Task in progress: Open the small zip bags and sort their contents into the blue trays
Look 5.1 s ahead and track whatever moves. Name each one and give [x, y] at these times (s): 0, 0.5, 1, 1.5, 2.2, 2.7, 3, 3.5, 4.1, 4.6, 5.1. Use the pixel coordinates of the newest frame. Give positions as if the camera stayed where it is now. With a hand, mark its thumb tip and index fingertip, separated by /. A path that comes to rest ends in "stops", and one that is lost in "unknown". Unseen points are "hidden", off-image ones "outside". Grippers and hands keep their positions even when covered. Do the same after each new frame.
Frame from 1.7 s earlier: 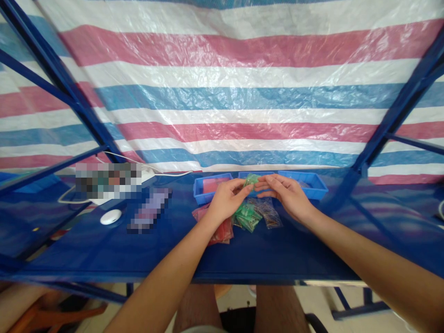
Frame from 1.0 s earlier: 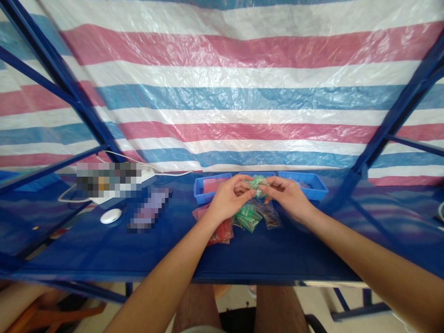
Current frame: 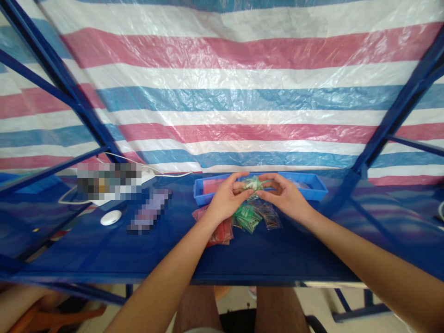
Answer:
small green zip bag: [255, 184] [255, 185] [257, 184] [258, 185] [251, 186] [253, 187] [259, 182] [255, 182] [276, 170] [292, 172] [262, 182]
left hand: [255, 192]/[251, 175] [256, 194]/[251, 177] [255, 193]/[252, 185] [248, 189]/[254, 188] [254, 192]/[256, 188] [255, 197]/[253, 184] [254, 190]/[251, 184] [252, 192]/[252, 183] [248, 187]/[249, 184] [259, 202]/[259, 200] [260, 221]/[262, 206]
right hand: [258, 194]/[259, 180] [260, 193]/[259, 188] [260, 194]/[260, 189] [267, 188]/[260, 185] [264, 188]/[257, 188] [258, 195]/[257, 188] [264, 185]/[269, 183] [262, 187]/[263, 179] [280, 174]/[277, 155] [290, 168]/[290, 166] [266, 193]/[262, 185]

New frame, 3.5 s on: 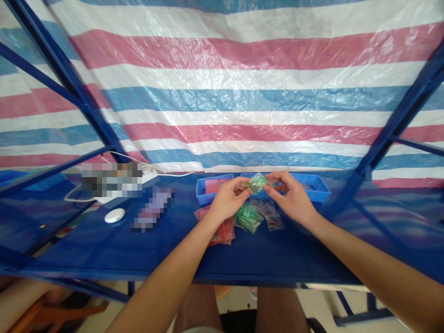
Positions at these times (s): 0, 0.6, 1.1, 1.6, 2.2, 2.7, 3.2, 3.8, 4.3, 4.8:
small green zip bag: [257, 182] [279, 171] [295, 172] [265, 183] hidden hidden hidden hidden hidden hidden
small green zip bag: hidden [250, 217] [250, 217] [250, 217] [250, 217] [250, 217] [249, 215] [257, 191] [259, 185] [259, 183]
left hand: [255, 192]/[254, 183] [251, 187]/[252, 184] [262, 202]/[261, 200] [263, 222]/[265, 206] [256, 203]/[261, 200] [255, 196]/[260, 194] [254, 193]/[262, 186] [258, 193]/[256, 181] [259, 193]/[256, 181] [263, 195]/[261, 184]
right hand: [265, 187]/[266, 179] [283, 174]/[281, 156] [294, 168]/[294, 167] [269, 193]/[265, 185] [269, 194]/[264, 187] [261, 205]/[256, 197] [252, 214]/[256, 210] [263, 188]/[267, 186] [261, 197]/[263, 189] [261, 197]/[265, 188]

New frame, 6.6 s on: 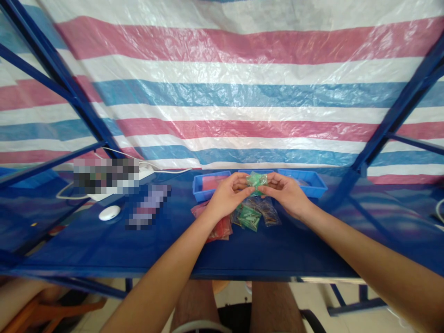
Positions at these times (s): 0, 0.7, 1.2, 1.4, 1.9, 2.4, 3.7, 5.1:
small green zip bag: [257, 181] [255, 186] [269, 172] [259, 179] [259, 179] hidden hidden hidden
small green zip bag: hidden hidden [246, 208] [246, 208] [247, 208] [253, 191] [257, 182] [255, 180]
left hand: [256, 190]/[251, 179] [254, 190]/[251, 184] [248, 183]/[247, 178] [252, 194]/[250, 189] [238, 205]/[251, 197] [261, 191]/[267, 179] [258, 191]/[255, 181] [252, 186]/[248, 178]
right hand: [260, 189]/[261, 183] [266, 181]/[265, 176] [273, 172]/[271, 165] [271, 177]/[265, 170] [265, 183]/[261, 180] [256, 199]/[253, 184] [259, 189]/[258, 181] [262, 184]/[265, 180]

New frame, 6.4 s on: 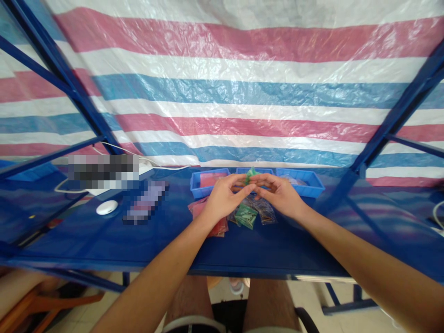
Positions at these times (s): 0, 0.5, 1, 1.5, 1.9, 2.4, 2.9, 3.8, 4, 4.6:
small green zip bag: [245, 216] [245, 216] [245, 216] [245, 216] [245, 216] [245, 209] [248, 189] [252, 177] stops
left hand: [255, 188]/[254, 178] [248, 182]/[245, 171] [254, 188]/[257, 178] [246, 179]/[242, 162] [259, 211]/[257, 201] [254, 209]/[257, 199] [252, 188]/[249, 179] [255, 190]/[255, 183] [250, 184]/[248, 175] [251, 184]/[246, 173]
right hand: [254, 190]/[251, 182] [257, 185]/[257, 183] [253, 192]/[253, 171] [261, 179]/[254, 175] [266, 177]/[262, 174] [266, 179]/[265, 174] [255, 191]/[255, 181] [262, 177]/[259, 173] [259, 180]/[261, 171] [259, 184]/[258, 177]

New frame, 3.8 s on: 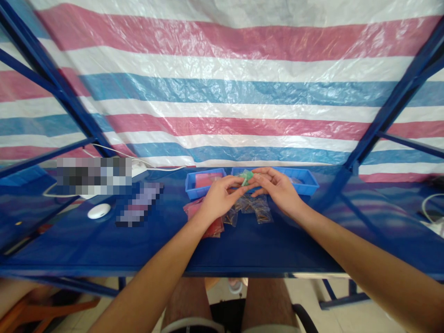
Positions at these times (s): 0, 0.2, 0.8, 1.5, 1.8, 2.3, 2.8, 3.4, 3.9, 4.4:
small green zip bag: [246, 178] [247, 180] [248, 180] [249, 179] [244, 180] [246, 178] [248, 179] [244, 180] [256, 174] [248, 176]
left hand: [250, 190]/[250, 183] [245, 184]/[243, 175] [245, 184]/[241, 173] [242, 184]/[249, 182] [247, 188]/[248, 182] [242, 185]/[241, 177] [248, 188]/[247, 182] [245, 185]/[246, 179] [254, 204]/[254, 196] [245, 199]/[251, 196]
right hand: [256, 177]/[253, 173] [254, 180]/[256, 171] [253, 184]/[253, 177] [260, 181]/[254, 181] [254, 183]/[248, 180] [253, 184]/[253, 175] [257, 183]/[249, 183] [255, 184]/[249, 182] [257, 179]/[253, 169] [250, 188]/[248, 175]

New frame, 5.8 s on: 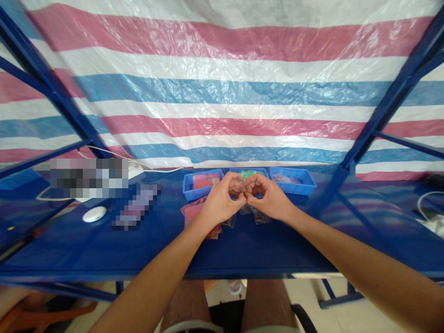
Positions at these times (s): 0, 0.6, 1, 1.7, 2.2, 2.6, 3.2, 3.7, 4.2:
clear zip bag of brown parts: [244, 189] [246, 186] [246, 187] [245, 185] [245, 185] [244, 183] [279, 169] [280, 173] [281, 178]
left hand: [244, 198]/[244, 183] [246, 188]/[239, 173] [249, 190]/[250, 184] [243, 191]/[243, 182] [248, 192]/[248, 185] [242, 187]/[242, 181] [233, 186]/[237, 186] [226, 186]/[230, 184] [242, 209]/[247, 201]
right hand: [247, 197]/[245, 186] [247, 191]/[249, 184] [246, 193]/[247, 183] [247, 193]/[250, 184] [248, 187]/[247, 182] [248, 186]/[247, 175] [280, 172]/[276, 165] [264, 181]/[259, 179] [256, 206]/[249, 208]

